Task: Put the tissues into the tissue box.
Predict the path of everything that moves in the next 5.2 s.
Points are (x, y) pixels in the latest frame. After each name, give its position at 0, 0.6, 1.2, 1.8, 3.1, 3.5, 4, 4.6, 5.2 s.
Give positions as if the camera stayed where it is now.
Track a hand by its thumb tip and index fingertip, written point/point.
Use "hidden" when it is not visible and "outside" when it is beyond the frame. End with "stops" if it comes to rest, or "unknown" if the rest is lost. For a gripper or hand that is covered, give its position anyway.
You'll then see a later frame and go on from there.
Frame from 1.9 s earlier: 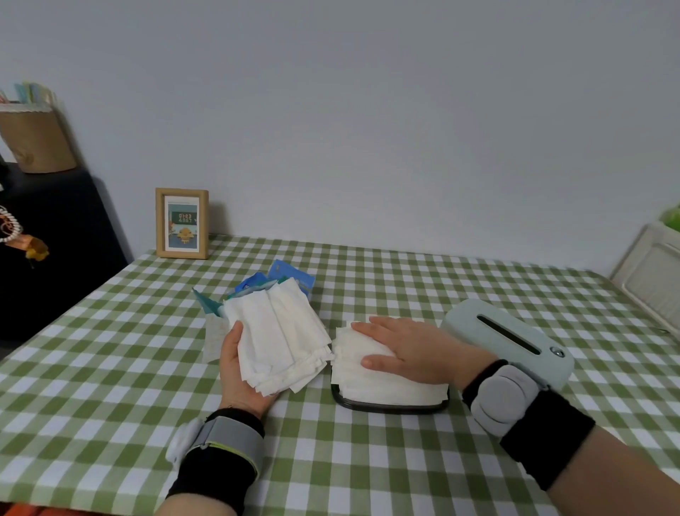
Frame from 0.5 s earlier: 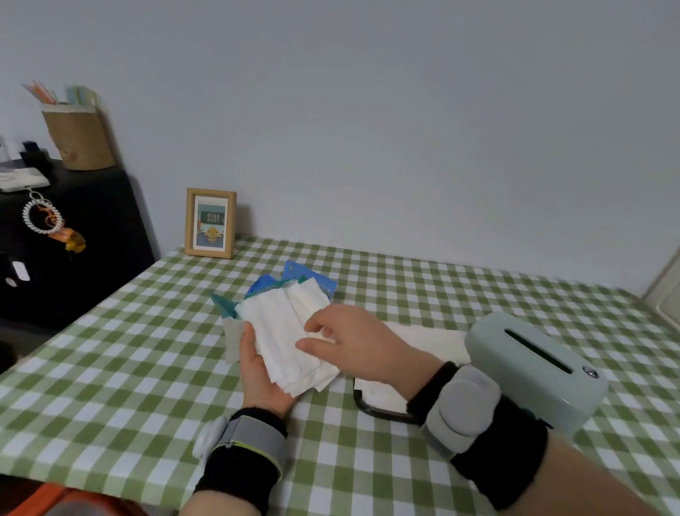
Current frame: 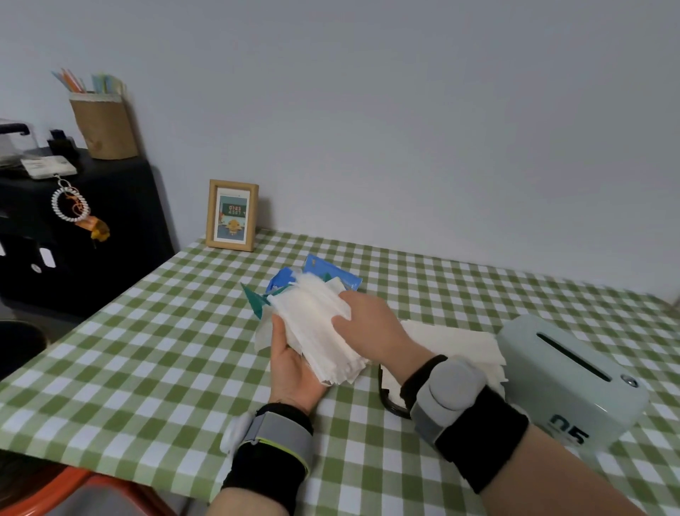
teal tissue package: (261, 310) (272, 296) (272, 298) (271, 301) (278, 317) (281, 308) (278, 305) (265, 300) (265, 300)
stack of white tissues: (318, 329) (416, 262) (463, 357) (449, 341) stops
stack of white tissues: hidden (321, 333) (327, 335) (329, 336) (311, 328) (318, 328) (319, 330) (325, 314) (320, 323)
left hand: (287, 309)/(323, 298) (288, 312)/(313, 298) (295, 309)/(315, 294) (297, 310)/(317, 296) (280, 313)/(318, 301) (283, 314)/(324, 303) (277, 315)/(320, 303) (305, 319)/(317, 299) (303, 314)/(323, 299)
right hand: (334, 316)/(336, 317) (418, 262)/(409, 255) (419, 342)/(409, 319) (407, 358)/(399, 333) (311, 335)/(324, 320) (297, 336)/(320, 318) (306, 322)/(326, 324) (343, 303)/(341, 299) (333, 320)/(335, 315)

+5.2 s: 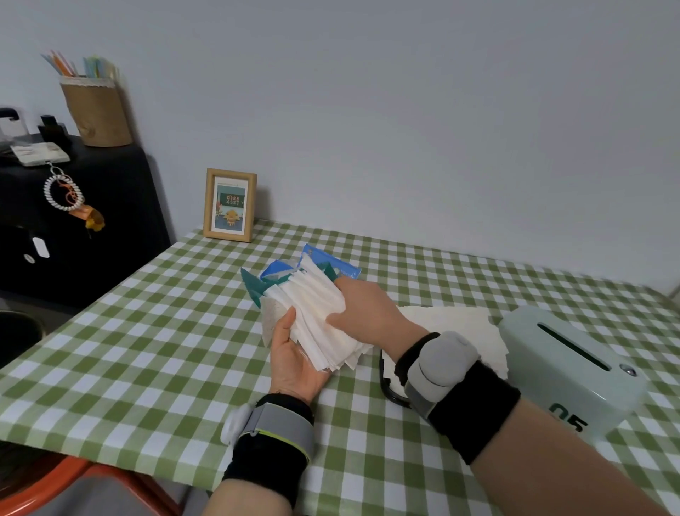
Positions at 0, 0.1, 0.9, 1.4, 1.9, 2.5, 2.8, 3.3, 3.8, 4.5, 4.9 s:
teal tissue package: (266, 290) (261, 290) (272, 300) (279, 297) (281, 295) (278, 294) (276, 294) (292, 294) (283, 310) (333, 399) (333, 399)
stack of white tissues: (322, 313) (327, 304) (444, 326) (437, 343) (457, 328) stops
stack of white tissues: hidden hidden (313, 326) (317, 325) (318, 327) (320, 328) (320, 329) (312, 324) (324, 308) (428, 263) (445, 266)
left hand: (305, 304)/(325, 289) (297, 304)/(317, 289) (280, 304)/(298, 289) (282, 304)/(302, 290) (281, 306)/(305, 291) (283, 304)/(309, 289) (279, 300)/(316, 286) (296, 307)/(325, 293) (286, 301)/(319, 289) (347, 201)/(395, 267) (417, 258)/(423, 260)
right hand: (334, 311)/(337, 305) (344, 296)/(341, 300) (457, 314)/(430, 289) (413, 352)/(407, 315) (407, 360)/(402, 324) (411, 344)/(405, 285) (338, 316)/(340, 287) (299, 337)/(317, 305) (333, 310)/(330, 317) (431, 255)/(418, 252) (515, 207)/(493, 222)

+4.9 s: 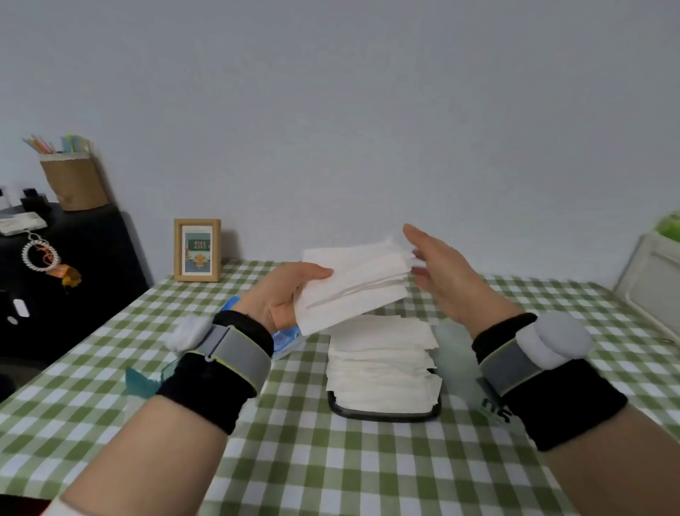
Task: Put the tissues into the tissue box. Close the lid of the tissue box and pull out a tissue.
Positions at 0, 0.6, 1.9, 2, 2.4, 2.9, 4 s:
mint green tissue box lid: (465, 367) (465, 367) (465, 367) (465, 367) (465, 367) (496, 358) (382, 361)
stack of white tissues: (353, 284) (386, 276) (376, 271) (377, 288) (382, 322) (388, 329) hidden
left hand: (333, 280)/(343, 281) (357, 299)/(359, 284) (354, 271)/(360, 270) (355, 286)/(353, 283) (350, 318)/(346, 288) (374, 323)/(364, 307) (362, 416)/(337, 329)
right hand: (401, 228)/(396, 241) (413, 274)/(411, 270) (394, 268)/(407, 260) (394, 277)/(410, 265) (406, 298)/(424, 281) (471, 353)/(490, 304) (386, 391)/(370, 315)

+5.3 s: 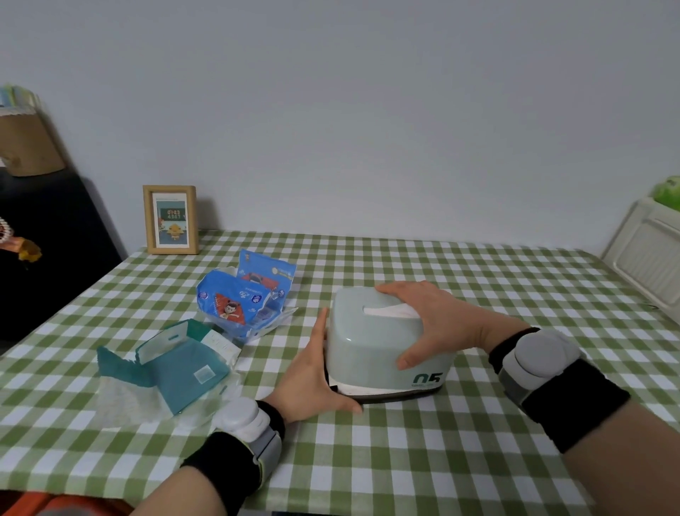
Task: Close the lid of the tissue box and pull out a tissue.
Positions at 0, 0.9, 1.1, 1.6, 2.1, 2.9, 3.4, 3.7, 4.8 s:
left hand: (366, 411)/(326, 305) (353, 394)/(343, 309) (351, 396)/(341, 312) (350, 401)/(339, 316) (381, 343)/(367, 293) (379, 352)/(369, 293) (379, 352)/(375, 296) (378, 353)/(365, 291) (378, 352)/(364, 289)
right hand: (396, 360)/(379, 285) (387, 363)/(369, 290) (389, 366)/(369, 293) (384, 366)/(368, 293) (397, 307)/(396, 310) (370, 304)/(369, 305) (362, 313)/(361, 299) (375, 299)/(378, 294) (398, 308)/(410, 310)

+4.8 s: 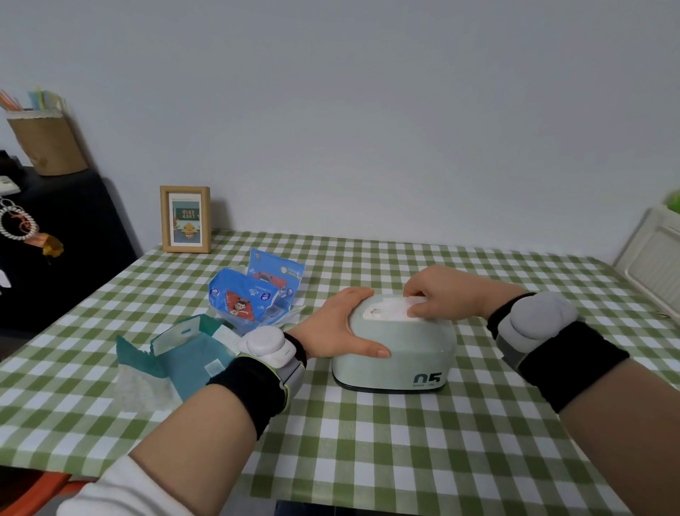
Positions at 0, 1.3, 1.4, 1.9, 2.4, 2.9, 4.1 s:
left hand: (386, 351)/(374, 290) (345, 292)/(347, 297) stops
right hand: (408, 308)/(419, 311) (390, 312)/(390, 308) (391, 310)/(390, 307) (384, 310)/(380, 303) (382, 308)/(381, 308) (396, 311)/(395, 308) (380, 296)/(378, 297)

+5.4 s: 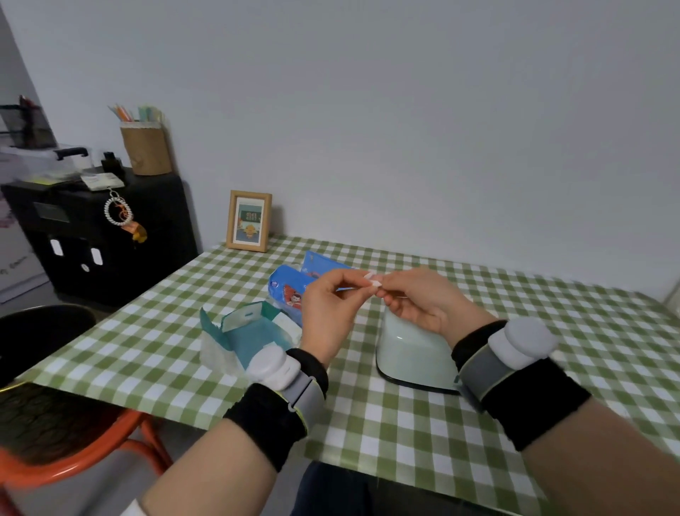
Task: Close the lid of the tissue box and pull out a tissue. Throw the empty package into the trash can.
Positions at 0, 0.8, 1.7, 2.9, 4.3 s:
mint green tissue box lid: (420, 349) (420, 349) (436, 329) (412, 233) hidden
black tissue box base: (416, 385) (416, 385) (432, 391) (406, 252) hidden
teal tissue package: (250, 338) (250, 338) (250, 338) (250, 338) (168, 313)
blue plastic tissue package: (300, 284) (300, 284) (300, 284) (300, 284) (183, 269)
small white tissue scrap: (373, 280) (317, 285) hidden (342, 219) hidden
left hand: (374, 287)/(368, 284) (311, 287)/(316, 283) (376, 327)/(382, 326) (341, 222)/(342, 220) (22, 317)/(27, 312)
right hand: (371, 283)/(370, 284) (345, 278)/(348, 288) (474, 287)/(468, 321) (399, 258)/(403, 261) (188, 290)/(186, 291)

